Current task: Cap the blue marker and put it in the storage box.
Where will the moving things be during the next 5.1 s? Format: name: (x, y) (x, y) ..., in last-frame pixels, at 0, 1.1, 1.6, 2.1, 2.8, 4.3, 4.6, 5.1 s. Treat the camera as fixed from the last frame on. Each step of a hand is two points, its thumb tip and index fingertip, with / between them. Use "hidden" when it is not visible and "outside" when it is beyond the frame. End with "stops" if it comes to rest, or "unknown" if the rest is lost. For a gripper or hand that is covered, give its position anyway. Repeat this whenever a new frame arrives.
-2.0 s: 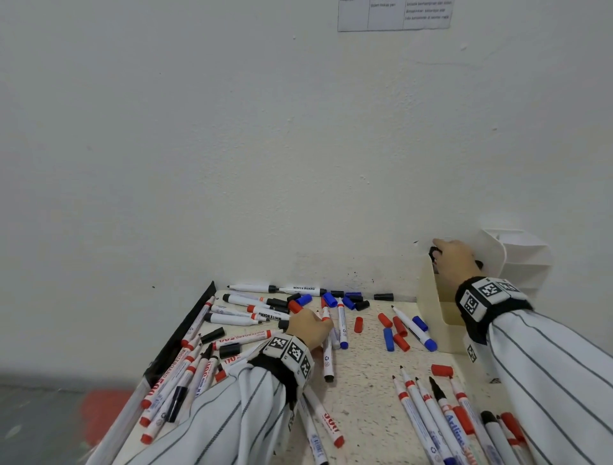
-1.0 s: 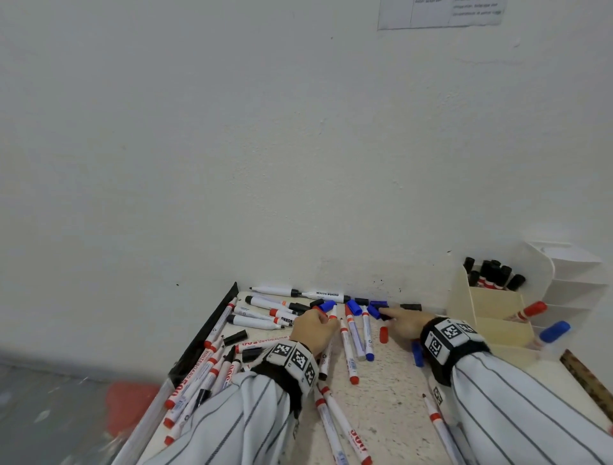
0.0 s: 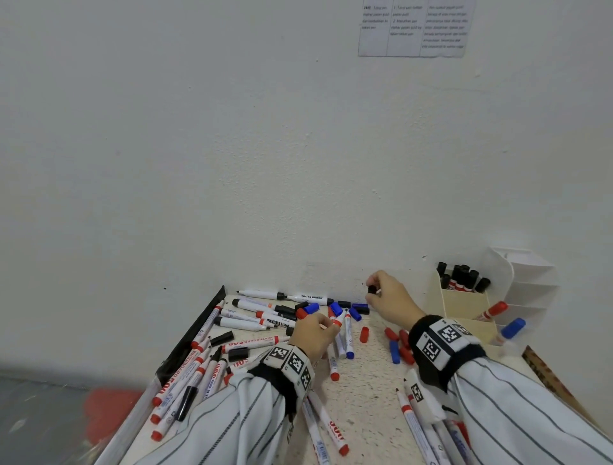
black whiteboard marker: (329, 332) (356, 345) (380, 347) (393, 347) (446, 309) hidden hidden hidden
black marker cap: (372, 290) (383, 338) (397, 344) (408, 341) (481, 290) hidden hidden hidden
red whiteboard marker: (416, 429) (416, 429) (416, 429) (416, 429) (416, 429) (316, 352) (312, 358) (313, 363)
red marker cap: (364, 335) (364, 335) (364, 335) (364, 335) (364, 335) (364, 335) (364, 333) (368, 309)
left hand: (338, 321)/(334, 326) (368, 351)/(361, 335) (380, 335)/(382, 357) (393, 330)/(401, 359) (408, 404)/(392, 405) (326, 326)/(327, 330) (326, 336)/(321, 329) (327, 343)/(321, 332)
right hand: (365, 292)/(363, 282) (375, 310)/(392, 339) (393, 317)/(395, 344) (397, 314)/(405, 340) (477, 277)/(471, 279) (427, 281)/(425, 266) (364, 339)/(355, 319) (365, 312)/(362, 309)

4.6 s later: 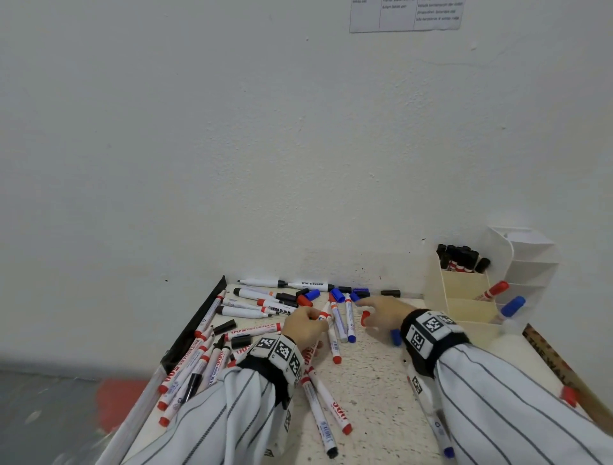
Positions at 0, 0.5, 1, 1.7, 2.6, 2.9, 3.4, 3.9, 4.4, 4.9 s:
red whiteboard marker: (314, 343) (314, 349) (340, 334) (349, 336) (365, 330) (365, 330) (348, 319) (368, 307) (454, 260) (471, 280)
red marker cap: (365, 316) (368, 293) (364, 309) (366, 321) (375, 318) (371, 318) (367, 299) (392, 272) (477, 239) (486, 257)
black whiteboard marker: (319, 417) (319, 417) (319, 417) (319, 417) (319, 417) (319, 417) (319, 417) (319, 417) (333, 411) (346, 387)
left hand: (327, 321)/(322, 314) (328, 328)/(322, 318) (346, 338)/(345, 324) (360, 344)/(348, 319) (369, 318)/(371, 342) (364, 312)/(361, 341) (338, 320)/(341, 335) (319, 374)/(295, 367) (322, 356)/(310, 362) (342, 333)/(337, 342)
right hand: (365, 322)/(355, 303) (365, 297)/(362, 293) (364, 311)/(357, 301) (360, 298)/(371, 327) (373, 297)/(380, 321) (368, 295)/(374, 322) (368, 282)/(364, 298) (383, 265)/(384, 271) (473, 236)/(470, 232) (489, 255)/(483, 250)

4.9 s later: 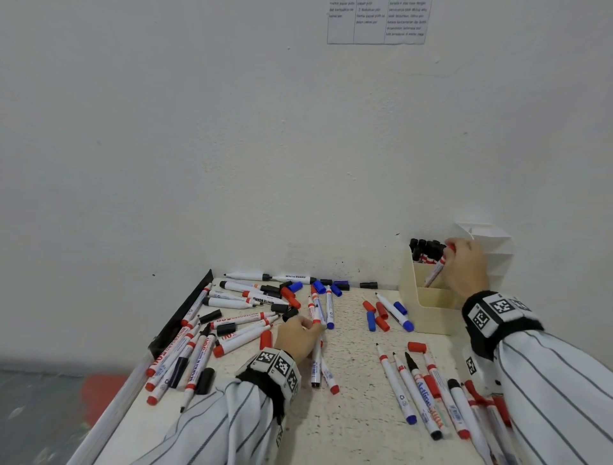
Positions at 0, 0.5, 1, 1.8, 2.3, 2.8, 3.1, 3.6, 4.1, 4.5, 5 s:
red whiteboard marker: (437, 269) (432, 277) (433, 279) stops
red marker cap: (450, 248) (438, 270) (440, 271) stops
black whiteboard marker: (316, 355) (319, 354) (315, 351) (313, 356) (314, 355) (316, 357) (316, 355) (315, 356) (342, 332) (350, 333) (369, 325)
black marker cap: hidden hidden hidden hidden hidden (340, 298) (338, 299) (354, 305) (361, 311) (363, 321) (382, 310)
left hand: (320, 319)/(316, 328) (322, 319)/(319, 325) (318, 315)/(317, 322) (322, 318)/(319, 327) (323, 319)/(319, 327) (325, 320)/(321, 327) (324, 320)/(320, 326) (325, 319)/(322, 324) (345, 326)/(342, 323) (350, 322)/(353, 329) (374, 319)/(372, 329)
right hand: (452, 246)/(448, 242) (438, 272)/(434, 269) (429, 272)/(435, 260) (337, 291)/(340, 281) (345, 302)/(349, 298) (354, 304)/(348, 293) (344, 305)/(333, 289) (350, 302)/(345, 297) (367, 315)/(361, 302) (364, 312)/(368, 321) (381, 290)/(387, 316)

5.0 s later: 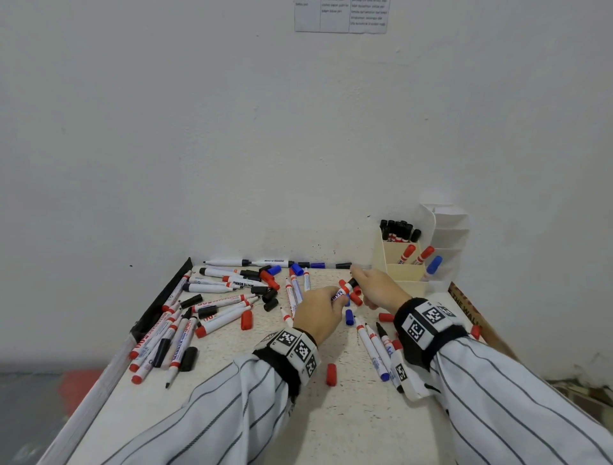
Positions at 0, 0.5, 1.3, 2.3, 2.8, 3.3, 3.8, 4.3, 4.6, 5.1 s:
black whiteboard marker: (339, 294) (349, 306) (405, 249) (387, 230) hidden hidden hidden hidden hidden hidden
black marker cap: (352, 283) (363, 285) (429, 231) (396, 217) hidden hidden hidden hidden hidden hidden
red whiteboard marker: (287, 318) (287, 318) (287, 318) (287, 318) (287, 318) (282, 325) (276, 286) (284, 298) (287, 297) (295, 294)
red marker cap: (331, 374) (331, 374) (378, 379) (306, 297) (279, 289) (253, 294) (256, 290) (274, 304) (282, 301) (294, 286)
left hand: (346, 292)/(344, 301) (356, 288)/(362, 307) (382, 362)/(350, 341) (302, 295)/(304, 300) (276, 289)/(277, 292) (265, 298)/(260, 294) (260, 285)/(256, 289) (274, 293)/(275, 301) (274, 287)/(275, 293) (278, 291)/(271, 265)
right hand: (352, 265)/(357, 288) (359, 266)/(361, 290) (430, 226)/(423, 227) (399, 214)/(396, 212) (376, 233)/(376, 222) (287, 339)/(298, 331) (292, 295)/(294, 301) (293, 308)/(295, 309) (289, 301)/(289, 312) (296, 301)/(296, 308)

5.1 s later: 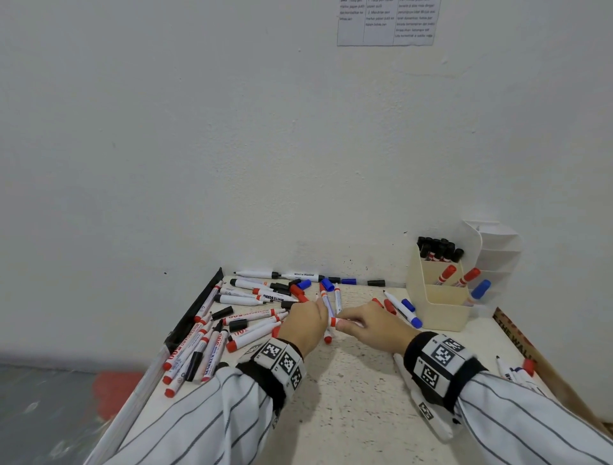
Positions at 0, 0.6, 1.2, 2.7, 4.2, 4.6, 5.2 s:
red whiteboard marker: (343, 324) (368, 295) (438, 258) hidden hidden hidden hidden
red marker cap: (330, 306) (346, 288) (449, 239) hidden hidden hidden hidden
red whiteboard marker: (327, 326) (324, 323) (321, 321) (334, 317) (367, 310) (385, 310) (431, 261)
red marker cap: (391, 320) (391, 320) (391, 320) hidden (389, 298) (397, 295) (456, 234)
left hand: (312, 310)/(305, 282) (337, 289)/(336, 297) (333, 325)/(324, 324) (329, 317)/(331, 313) (368, 309)/(368, 311) (382, 307)/(389, 324) (400, 343)/(382, 332)
right hand: (331, 321)/(330, 328) (357, 294)/(358, 298) (443, 242)/(443, 236) (389, 320)/(391, 313) (387, 283)/(391, 303) (392, 276)/(398, 301) (448, 230)/(442, 233)

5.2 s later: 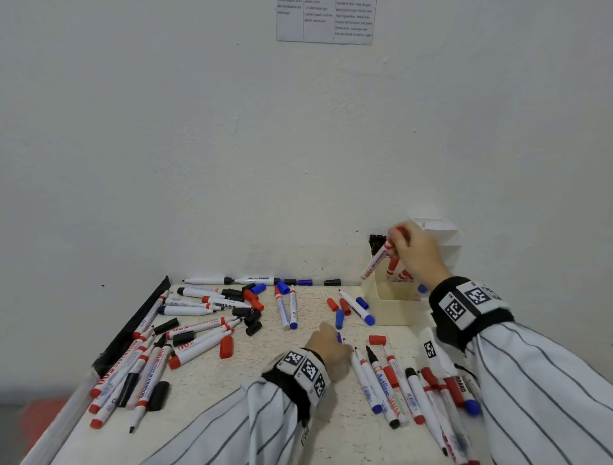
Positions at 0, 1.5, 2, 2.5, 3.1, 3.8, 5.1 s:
blue whiteboard marker: (366, 382) (295, 336) (272, 339) (284, 326) (294, 328) (293, 320) (386, 275)
blue marker cap: (339, 337) (339, 337) (325, 326) (307, 309) (313, 314) (304, 304) (396, 272)
blue-ended whiteboard marker: (282, 309) (282, 309) (282, 309) (282, 309) (282, 309) (282, 309) (280, 326)
left hand: (351, 343)/(335, 333) (299, 327)/(296, 329) (283, 327)/(277, 323) (281, 336)/(282, 322) (297, 329)/(296, 322) (295, 304)/(290, 330) (283, 334)/(271, 326)
right hand: (392, 228)/(387, 231) (346, 287)/(342, 287) (327, 331)/(321, 323) (307, 312)/(297, 304) (311, 298)/(316, 319) (301, 287)/(308, 306) (390, 273)/(390, 267)

